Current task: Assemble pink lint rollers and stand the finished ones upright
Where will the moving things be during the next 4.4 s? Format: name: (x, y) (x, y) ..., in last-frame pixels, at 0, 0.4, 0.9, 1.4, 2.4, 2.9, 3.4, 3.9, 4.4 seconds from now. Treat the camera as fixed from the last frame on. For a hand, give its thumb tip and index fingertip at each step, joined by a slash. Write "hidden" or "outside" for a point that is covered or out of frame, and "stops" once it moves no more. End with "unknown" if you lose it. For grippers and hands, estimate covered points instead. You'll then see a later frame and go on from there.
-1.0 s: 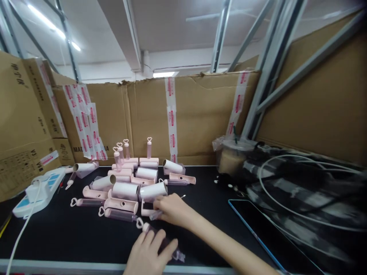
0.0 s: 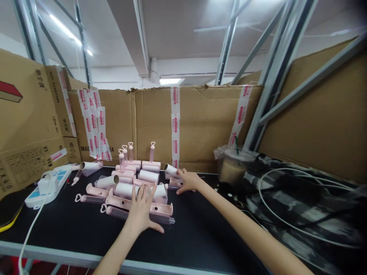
pink roller frame: (159, 209) (160, 209) (184, 205) (184, 178) (180, 175) stops
clear handle with heart loop: (160, 218) (163, 219) (187, 213) (185, 183) (180, 179) stops
white lint roll: (156, 191) (160, 193) (180, 188) (182, 168) (179, 167) stops
translucent purple cover: (159, 199) (163, 200) (183, 196) (183, 173) hidden hidden hidden hidden hidden
white lint roll: (173, 170) (183, 169) (194, 168) (197, 166) stops
translucent purple cover: (171, 176) (181, 174) (193, 173) (197, 171) hidden hidden (199, 172) stops
pink roller frame: (177, 183) (184, 181) (196, 177) (203, 176) (207, 177) stops
clear handle with heart loop: (175, 187) (182, 184) (198, 182) (206, 180) (202, 181) stops
pink roller frame: (151, 164) (151, 164) (151, 164) (151, 164) (163, 158) (191, 179) (156, 188) (164, 202) (166, 204)
clear handle with heart loop: (152, 153) (152, 153) (152, 153) (152, 153) (172, 147) (206, 163) (173, 216) (181, 227) (183, 227)
white lint roll: (151, 169) (151, 169) (151, 169) (151, 169) (160, 165) (186, 186) (149, 182) (159, 195) (161, 196)
translucent purple cover: (151, 170) (151, 170) (151, 170) (151, 170) (159, 165) (180, 201) (184, 191) stops
left hand: (162, 233)/(155, 187) (160, 227)/(158, 188) (187, 217)/(176, 184) (187, 183)/(177, 165) (164, 185)/(156, 178) (174, 210)/(166, 189) (141, 172)/(158, 174) (156, 187)/(163, 189) (160, 188)/(166, 188)
right hand: (178, 194)/(177, 174) (186, 185)/(187, 176) (203, 183)/(200, 173) (210, 180)/(203, 172) (163, 152)/(169, 151) (192, 168)/(193, 168) (174, 203)/(161, 204) (192, 176)/(190, 187) (191, 178)/(190, 186)

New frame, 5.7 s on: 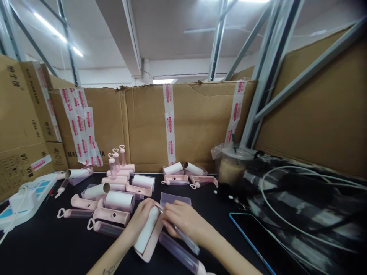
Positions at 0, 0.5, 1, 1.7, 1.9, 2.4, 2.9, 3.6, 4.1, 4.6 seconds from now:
pink roller frame: (153, 236) (158, 237) (157, 233) (156, 227) (159, 229) (175, 217) (160, 241) stops
clear handle with heart loop: (182, 254) (187, 254) (184, 247) (175, 233) (173, 229) (188, 219) (183, 240) stops
white lint roll: (146, 230) (151, 232) (149, 228) (146, 227) (149, 230) (134, 208) (150, 184) (163, 188) (161, 183) (163, 186)
clear-handled screwdriver: (182, 235) (187, 216) (196, 218) (179, 244) (182, 215) (192, 209) (179, 210) (192, 194) (190, 195) (192, 193)
round pink end cap: hidden hidden hidden hidden hidden hidden hidden (176, 188) (169, 207) (169, 207)
left hand: (154, 201)/(158, 206) (158, 200)/(157, 208) (153, 200)/(158, 205) (152, 196)/(149, 202) (152, 197)/(151, 200) (123, 184)/(125, 184) (156, 185)/(149, 173) (166, 191)/(171, 180) (154, 177)/(153, 176) (155, 180)/(152, 178)
right hand: (167, 217)/(167, 221) (172, 205)/(167, 204) (174, 204)/(174, 217) (162, 223)/(161, 219) (167, 208)/(162, 194) (176, 193)/(168, 191) (167, 199)/(166, 195) (178, 191)/(178, 185) (176, 189)/(173, 182) (178, 190)/(176, 184)

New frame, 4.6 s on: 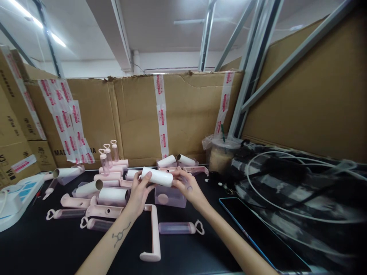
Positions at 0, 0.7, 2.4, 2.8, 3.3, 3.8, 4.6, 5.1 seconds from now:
pink roller frame: (155, 231) (155, 231) (161, 177) (150, 176) (183, 173) (174, 191) (174, 186) (174, 186)
clear handle with heart loop: (177, 228) (177, 228) (168, 194) (161, 190) (152, 186) (175, 208) (177, 193) (177, 193)
white lint roll: (157, 177) (154, 175) (176, 175) stops
clear-handled screwdriver: (185, 183) (186, 181) (182, 193) (192, 187) (193, 186) (184, 189) (156, 176) (143, 172)
right hand: (172, 181)/(170, 175) (174, 181)/(170, 174) (166, 195)/(164, 189) (173, 180)/(170, 179) (179, 176)/(177, 169) (179, 194)/(176, 185) (151, 184)/(148, 173) (139, 185)/(139, 174)

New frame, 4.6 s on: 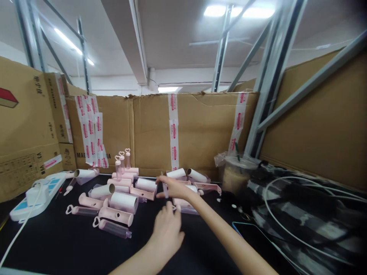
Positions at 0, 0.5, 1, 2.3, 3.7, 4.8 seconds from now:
clear-handled screwdriver: (165, 188) (152, 182) (155, 173) (207, 208) (193, 199) (199, 233)
white lint roll: (147, 185) (145, 181) (151, 174) hidden (155, 174) (155, 174)
pink roller frame: (142, 194) (145, 190) (151, 181) hidden (153, 180) (153, 180)
pink roller frame: (122, 182) (122, 182) (122, 182) (158, 193) (162, 205) (156, 231)
clear handle with heart loop: (119, 168) (119, 168) (119, 168) (145, 218) (170, 241) (177, 242)
white lint roll: hidden hidden hidden (160, 182) (160, 192) (147, 226)
translucent purple cover: hidden hidden hidden (161, 181) (161, 208) (161, 208)
left hand: (180, 230)/(177, 215) (123, 241)/(128, 195) (128, 235)/(130, 195) (151, 179)/(157, 183) (148, 188)/(155, 193) (157, 204)/(159, 202)
right hand: (160, 195)/(158, 184) (148, 194)/(149, 184) (152, 181)/(151, 173) (185, 193)/(181, 191) (176, 192)/(172, 188) (177, 216)/(174, 218)

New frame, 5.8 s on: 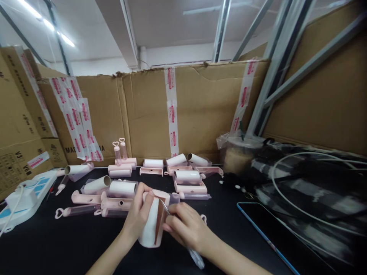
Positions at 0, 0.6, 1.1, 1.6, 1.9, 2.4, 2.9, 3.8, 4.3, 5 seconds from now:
clear-handled screwdriver: (188, 244) (192, 209) (194, 208) (182, 205) (179, 188) (180, 185) (182, 189) (183, 188) (182, 187) (150, 232)
pink roller frame: (163, 221) (171, 224) (179, 235) (161, 252) stops
clear handle with heart loop: hidden (187, 229) (195, 230) (192, 260) stops
white lint roll: (153, 210) (156, 219) (132, 196) (145, 190) (156, 189) (140, 177) (150, 181) (145, 177) (139, 174) (111, 168)
round pink end cap: hidden hidden hidden hidden hidden hidden hidden (164, 182) (166, 184) (152, 205)
right hand: (168, 224)/(170, 225) (171, 198)/(167, 193) (177, 195)/(173, 196) (163, 197)/(162, 193) (162, 188)/(158, 178) (167, 187)/(165, 178) (166, 187)/(164, 177) (166, 186)/(168, 180) (167, 188)/(166, 181) (148, 242)/(145, 229)

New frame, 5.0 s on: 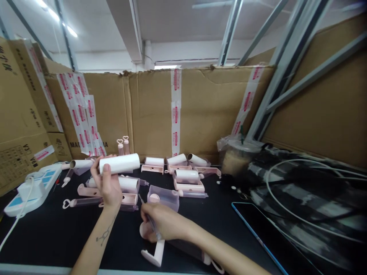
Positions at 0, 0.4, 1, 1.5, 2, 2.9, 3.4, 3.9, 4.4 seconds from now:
clear-handled screwdriver: (152, 222) (177, 190) (187, 188) (190, 248) (184, 207) (188, 206) (206, 188) (180, 216) (187, 194)
pink roller frame: (159, 248) (159, 248) (159, 248) (159, 248) (159, 187) (166, 192) (190, 170) (160, 209) (156, 196)
clear handle with heart loop: (190, 251) (190, 251) (190, 251) (175, 241) hidden hidden (155, 193) (162, 231) (158, 205)
white lint roll: (120, 164) (149, 179) (164, 195) (165, 193) (165, 193) (165, 193) (165, 193) (165, 193) (157, 186)
round pink end cap: (146, 230) (163, 200) hidden hidden hidden hidden hidden hidden hidden
left hand: (107, 165)/(102, 156) (140, 169)/(138, 161) (157, 189)/(156, 176) (159, 198)/(155, 204) (166, 196)/(160, 172) (169, 199)/(170, 201) (164, 197)/(160, 195) (161, 236)/(173, 225) (163, 211)/(167, 200)
right hand: (150, 231)/(147, 220) (168, 188)/(170, 187) (179, 200)/(183, 189) (179, 256)/(183, 238) (171, 198)/(177, 198) (169, 214)/(170, 191) (186, 186)/(189, 177) (165, 214)/(169, 209) (173, 189)/(173, 189)

